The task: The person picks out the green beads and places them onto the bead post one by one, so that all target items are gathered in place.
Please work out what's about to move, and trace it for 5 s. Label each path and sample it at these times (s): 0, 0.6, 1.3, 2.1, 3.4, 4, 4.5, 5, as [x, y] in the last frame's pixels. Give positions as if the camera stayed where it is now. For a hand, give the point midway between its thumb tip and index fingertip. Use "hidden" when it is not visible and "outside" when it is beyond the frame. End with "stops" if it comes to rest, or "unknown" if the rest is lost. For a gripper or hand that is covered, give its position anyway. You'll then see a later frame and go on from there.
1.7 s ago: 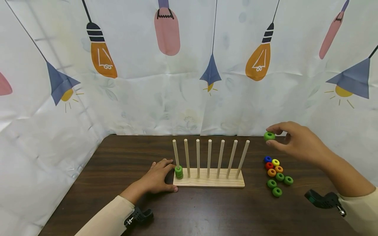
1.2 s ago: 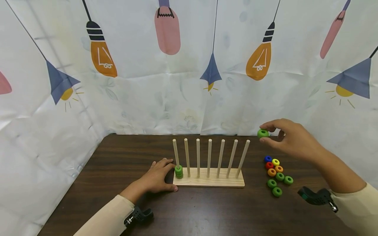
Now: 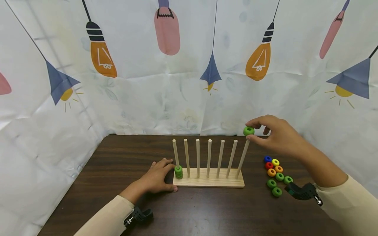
green wooden bead: [249, 131] [240, 131] [230, 131] [221, 132] [205, 133] [200, 133] [194, 134] [189, 134]
right hand: [240, 135] [231, 134] [221, 134] [211, 134] [195, 136] [190, 136] [183, 137] [178, 137]

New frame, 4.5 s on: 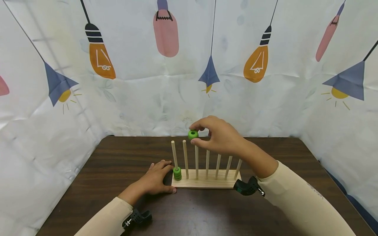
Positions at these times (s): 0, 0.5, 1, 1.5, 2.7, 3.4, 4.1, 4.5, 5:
green wooden bead: [193, 135] [188, 135] [182, 136] [178, 137] [173, 150] [177, 167] stops
right hand: [182, 138] [177, 138] [171, 139] [167, 139] [162, 143] [180, 141] [207, 137] [225, 140] [239, 148]

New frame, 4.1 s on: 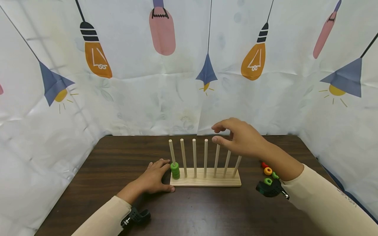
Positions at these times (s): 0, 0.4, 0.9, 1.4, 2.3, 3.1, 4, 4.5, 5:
green wooden bead: hidden [273, 190] [273, 190] [273, 190] [273, 190] [273, 190] [273, 191] [274, 178] [273, 169]
right hand: [205, 136] [222, 139] [236, 147] [246, 158] [259, 177] [264, 192] [265, 196] [266, 181] [266, 172]

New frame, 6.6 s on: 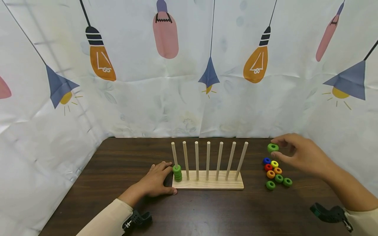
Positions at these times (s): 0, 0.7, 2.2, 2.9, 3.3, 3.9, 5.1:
green wooden bead: [273, 147] [267, 143] [250, 136] [243, 136] [238, 136] [233, 137] [222, 137]
right hand: [265, 150] [259, 145] [242, 139] [235, 139] [230, 139] [224, 139] [214, 139]

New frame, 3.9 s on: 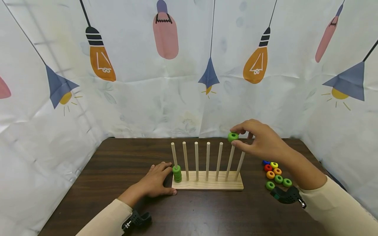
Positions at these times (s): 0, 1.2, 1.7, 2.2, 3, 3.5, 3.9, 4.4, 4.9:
green wooden bead: [233, 137] [222, 137] [217, 136] [212, 137] [203, 138] [198, 139] [193, 139] [189, 138] [184, 138]
right hand: [224, 139] [214, 140] [208, 139] [203, 140] [194, 141] [188, 141] [183, 142] [178, 142] [173, 141]

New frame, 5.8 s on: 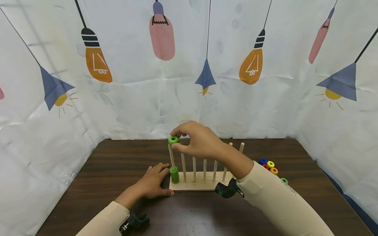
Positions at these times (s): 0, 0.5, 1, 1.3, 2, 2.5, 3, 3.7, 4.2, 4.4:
green wooden bead: [173, 140] [170, 141] [171, 157] [173, 167] stops
right hand: [163, 143] [160, 144] [160, 145] [167, 143] [206, 139] [226, 141] [239, 151] [251, 171] [255, 183] [256, 185]

